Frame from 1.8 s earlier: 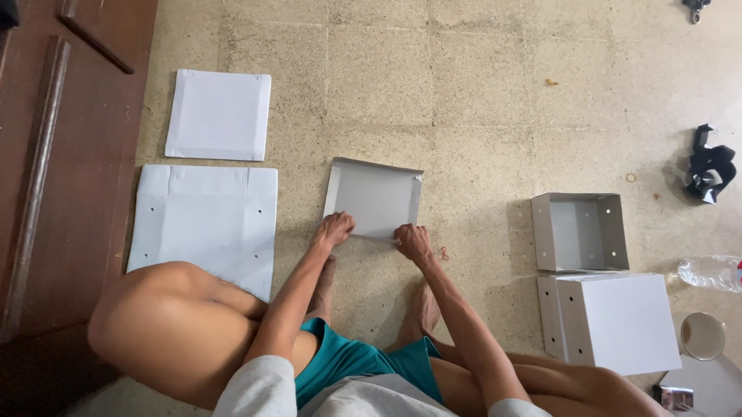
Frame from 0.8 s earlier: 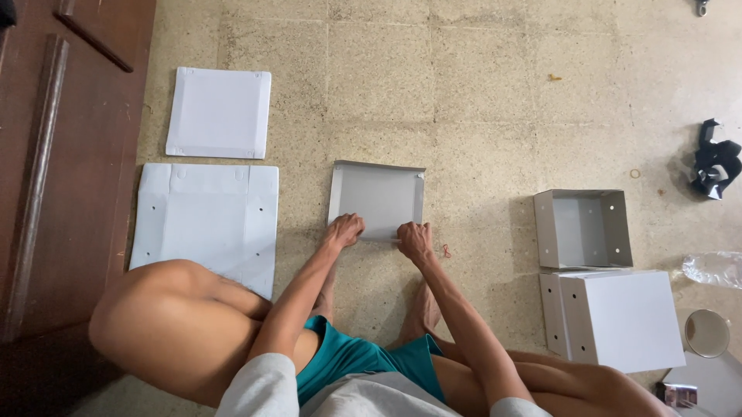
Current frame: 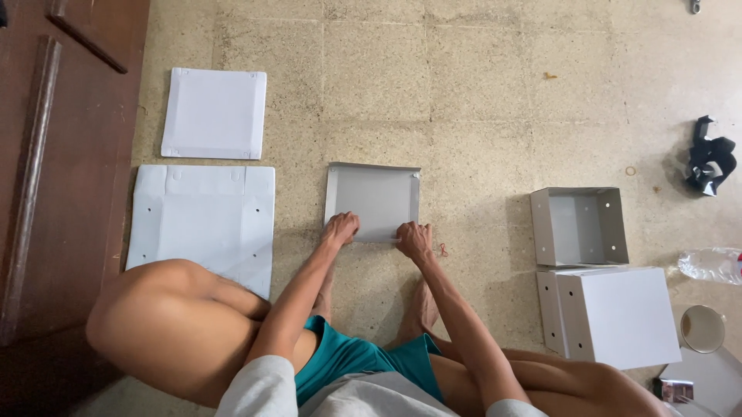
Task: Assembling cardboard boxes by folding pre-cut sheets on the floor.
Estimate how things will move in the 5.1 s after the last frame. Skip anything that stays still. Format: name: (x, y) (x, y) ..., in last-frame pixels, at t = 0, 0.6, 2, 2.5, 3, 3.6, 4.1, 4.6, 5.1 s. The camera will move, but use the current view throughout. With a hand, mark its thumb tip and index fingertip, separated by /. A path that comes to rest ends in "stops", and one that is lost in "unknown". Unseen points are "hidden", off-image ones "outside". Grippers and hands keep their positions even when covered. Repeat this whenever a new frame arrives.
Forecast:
left hand: (351, 227)/(353, 232) (359, 230)/(361, 234) (348, 228)/(349, 233) (345, 231)/(344, 236) (356, 231)/(355, 237) (354, 224)/(354, 228) (378, 244)/(376, 238) (380, 244)/(382, 242) (380, 243)/(386, 245)
right hand: (403, 240)/(400, 239) (390, 243)/(387, 240) (396, 243)/(393, 241) (399, 243)/(396, 241) (392, 244)/(390, 244) (382, 248)/(379, 245) (384, 244)/(382, 240) (385, 243)/(383, 239) (386, 243)/(389, 240)

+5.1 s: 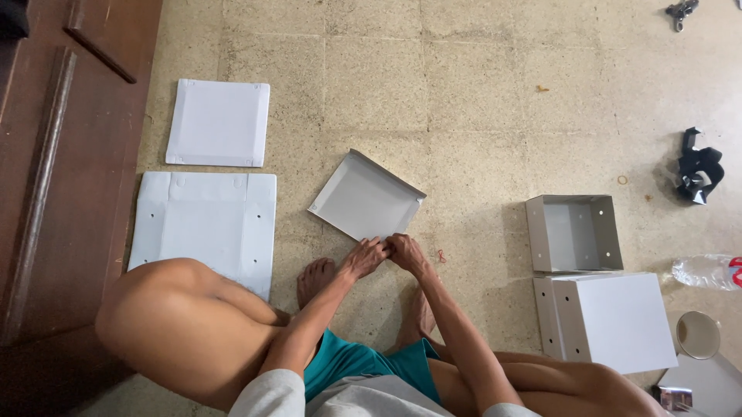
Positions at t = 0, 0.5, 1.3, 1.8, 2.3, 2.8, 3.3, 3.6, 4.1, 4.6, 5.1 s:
shallow grey cardboard box lid: (366, 200) (366, 200) (366, 200) (365, 201) (364, 198) (364, 197) (363, 201) (363, 206) (352, 212) (353, 197) (348, 190)
left hand: (381, 252)/(387, 254) (382, 252)/(389, 250) (382, 251)/(386, 244) (378, 253)/(386, 248) (375, 246)/(381, 245) (393, 244)/(398, 233) (398, 245)/(404, 230) (401, 245)/(403, 232) (401, 236)/(401, 227) (390, 232)/(394, 225) (388, 222)/(388, 218)
right hand: (388, 252)/(390, 249) (388, 250)/(391, 249) (392, 244)/(389, 241) (414, 217)/(431, 198) (413, 194)/(420, 184) (415, 178)/(417, 175) (407, 177)/(409, 179) (405, 186)/(410, 183) (402, 215)/(403, 218) (399, 224)/(399, 220) (392, 222)/(395, 214)

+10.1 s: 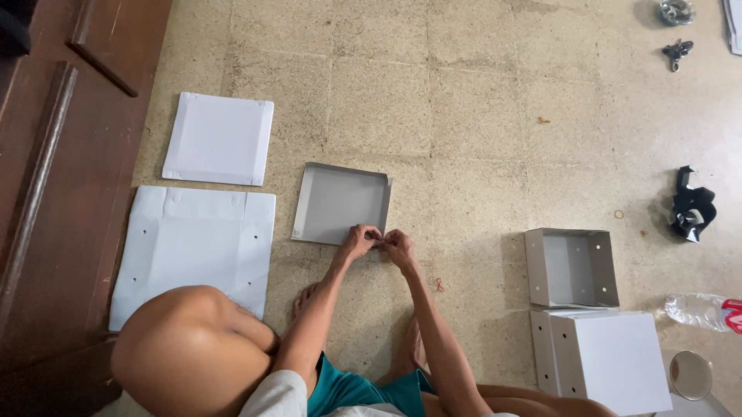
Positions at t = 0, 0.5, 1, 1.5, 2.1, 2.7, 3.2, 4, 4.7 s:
shallow grey cardboard box lid: (341, 205) (341, 205) (340, 205) (337, 205) (339, 207) (339, 207) (346, 214) (347, 239) (347, 245)
left hand: (379, 242)/(381, 240) (375, 242)/(379, 242) (377, 244)/(378, 241) (375, 242)/(374, 238) (377, 243)/(377, 240) (376, 243)/(376, 242) (384, 252)/(379, 245) (398, 213)/(396, 195) (393, 212)/(390, 211)
right hand: (377, 244)/(383, 240) (377, 248)/(382, 242) (376, 247)/(381, 243) (376, 246)/(378, 242) (375, 248)/(376, 244) (375, 247)/(376, 244) (382, 247)/(383, 242) (388, 251)/(392, 232) (393, 237)/(395, 223)

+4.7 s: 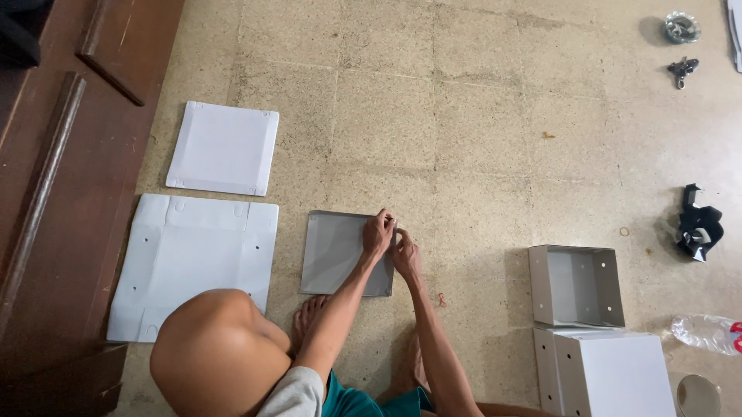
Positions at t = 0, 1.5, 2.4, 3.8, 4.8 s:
shallow grey cardboard box lid: (348, 254) (348, 254) (351, 253) (351, 256) (347, 238)
left hand: (394, 221)/(391, 220) (391, 217)/(392, 221) (395, 226)/(393, 219) (402, 241)/(403, 238) (403, 247)/(405, 243)
right hand: (394, 245)/(396, 231) (395, 250)/(397, 228) (399, 243)/(399, 225) (401, 231)/(401, 234) (405, 239)/(405, 241)

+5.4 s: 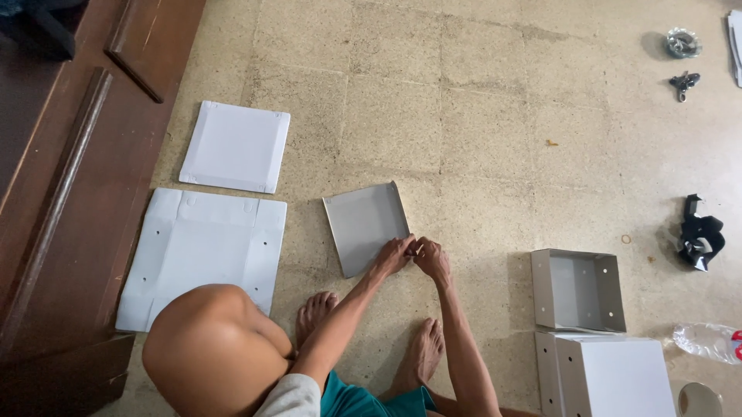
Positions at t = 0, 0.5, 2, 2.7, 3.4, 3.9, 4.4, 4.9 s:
shallow grey cardboard box lid: (368, 228) (378, 223) (378, 226) (376, 226) (380, 222) (382, 227) (383, 228) (381, 233)
left hand: (411, 256)/(415, 245) (406, 259)/(417, 242) (351, 249)/(354, 254) (351, 247)/(353, 254) (349, 226)/(338, 213) (350, 228)/(347, 222) (349, 232)/(348, 214) (349, 233)/(347, 206)
right hand: (415, 258)/(416, 247) (416, 262)/(414, 259) (406, 270)/(406, 268) (404, 270)/(402, 267) (417, 244)/(422, 228) (415, 248)/(415, 235) (418, 248)/(420, 231) (411, 249)/(419, 219)

